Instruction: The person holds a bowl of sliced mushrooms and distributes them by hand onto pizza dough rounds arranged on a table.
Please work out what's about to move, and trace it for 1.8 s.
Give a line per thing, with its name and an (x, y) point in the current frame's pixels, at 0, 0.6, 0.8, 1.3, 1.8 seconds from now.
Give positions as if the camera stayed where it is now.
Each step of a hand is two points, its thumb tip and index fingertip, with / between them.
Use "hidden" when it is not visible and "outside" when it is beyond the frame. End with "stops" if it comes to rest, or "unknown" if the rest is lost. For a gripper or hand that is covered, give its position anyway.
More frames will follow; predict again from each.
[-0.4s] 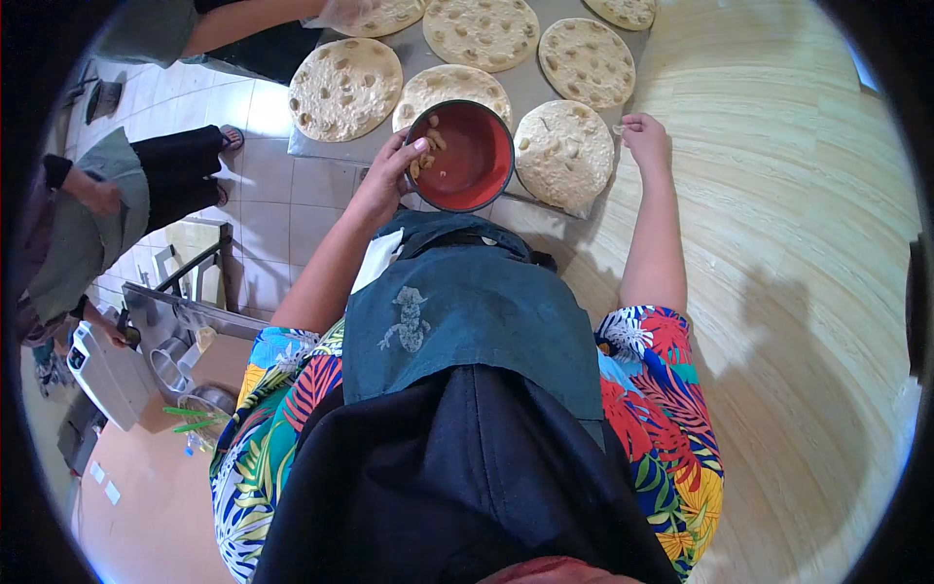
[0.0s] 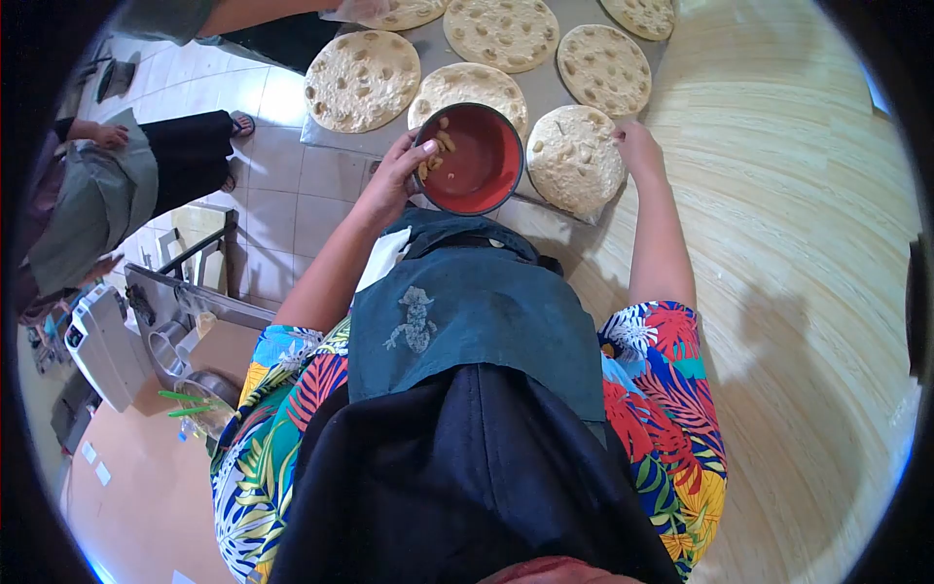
red bowl with black rim: (468, 159) (498, 155) (506, 155) (505, 156) (493, 155)
mushroom slice: hidden hidden hidden (500, 153) (536, 139)
left hand: (430, 141)/(438, 128) (456, 130)/(468, 123) (467, 132)/(474, 125) (469, 134)/(475, 124) (457, 136)/(465, 126)
right hand: (623, 137)/(619, 136) (483, 153)/(481, 137) (480, 166)/(479, 145) (507, 156)/(506, 144) (538, 143)/(534, 137)

